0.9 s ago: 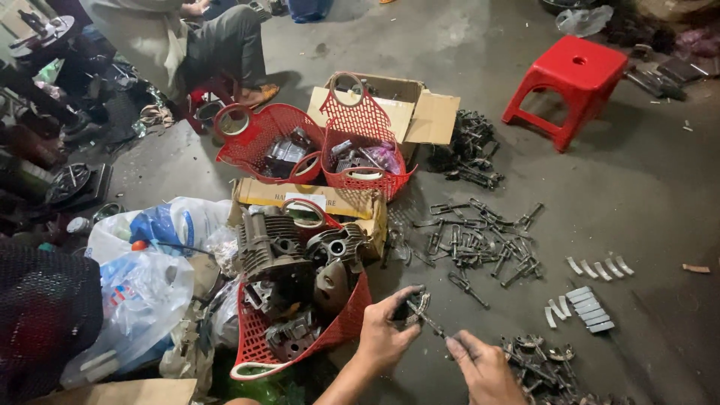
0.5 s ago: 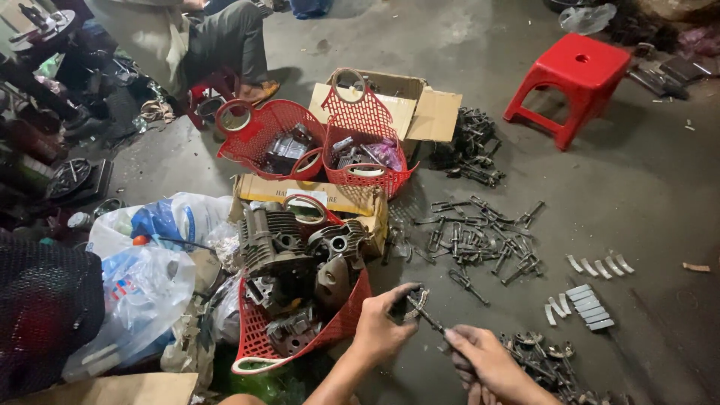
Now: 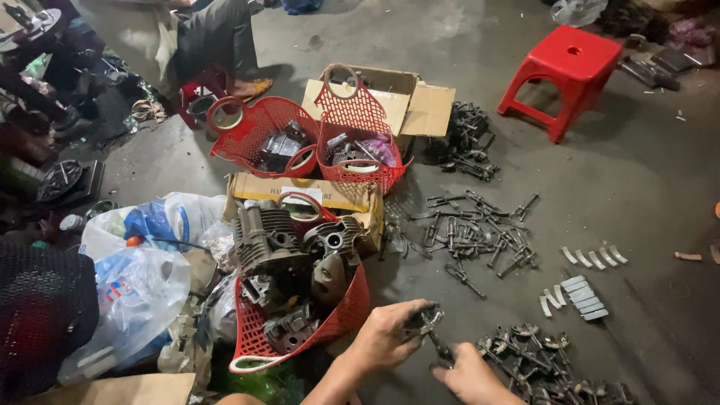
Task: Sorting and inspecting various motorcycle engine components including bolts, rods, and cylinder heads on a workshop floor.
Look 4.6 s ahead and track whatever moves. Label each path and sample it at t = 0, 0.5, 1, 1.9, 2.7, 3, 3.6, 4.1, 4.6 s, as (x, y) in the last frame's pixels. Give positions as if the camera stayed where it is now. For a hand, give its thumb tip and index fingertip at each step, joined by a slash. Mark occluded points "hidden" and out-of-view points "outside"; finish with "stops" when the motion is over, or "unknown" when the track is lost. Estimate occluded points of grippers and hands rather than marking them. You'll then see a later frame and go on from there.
metal bolt with curved bracket: (433, 334) (426, 316) (422, 321) (417, 311) (399, 287) (407, 304) (414, 324) (413, 309) (414, 312)
dark metal bolt with bracket: (462, 279) (462, 279) (462, 279) (462, 279) (466, 266) (445, 295) (445, 321) (458, 315) (454, 304)
left hand: (417, 339)/(426, 302) (419, 342)/(408, 265) (413, 321)/(417, 271) (405, 305)/(403, 277) (393, 299)/(393, 274) (399, 317)/(408, 299) (411, 340)/(429, 323) (410, 316)/(413, 293) (415, 324)/(416, 302)
right hand: (433, 369)/(435, 350) (454, 341)/(457, 319) (437, 337)/(442, 322) (463, 289)/(470, 276) (458, 263)/(457, 264) (425, 310)/(440, 285) (433, 321)/(444, 305) (447, 301)/(454, 302) (444, 289)/(455, 295)

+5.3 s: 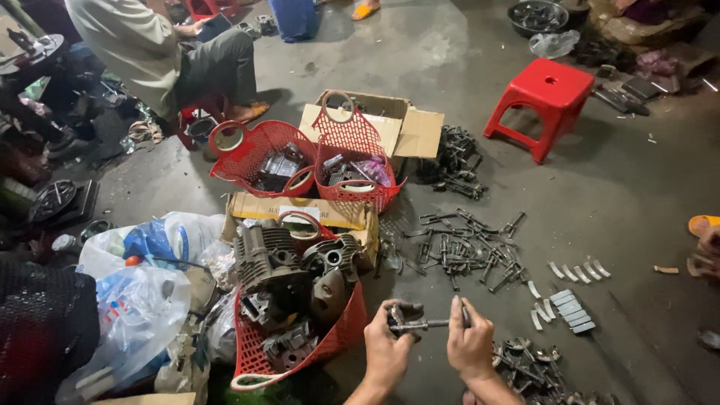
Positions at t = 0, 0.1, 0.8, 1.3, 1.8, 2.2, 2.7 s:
dark metal bolt with bracket: (465, 316) (466, 318) (446, 351) (449, 332) (465, 336) (477, 354) (474, 365)
left hand: (412, 330)/(410, 307) (411, 329)/(409, 304) (407, 325)/(417, 297) (399, 330)/(388, 269) (398, 340)/(377, 256) (393, 329)/(373, 259) (390, 328)/(381, 264)
right hand: (454, 301)/(453, 307) (456, 302)/(452, 311) (456, 312)/(453, 337) (437, 329)/(436, 325) (445, 340)/(443, 335) (456, 351)/(456, 331) (455, 354)/(455, 333)

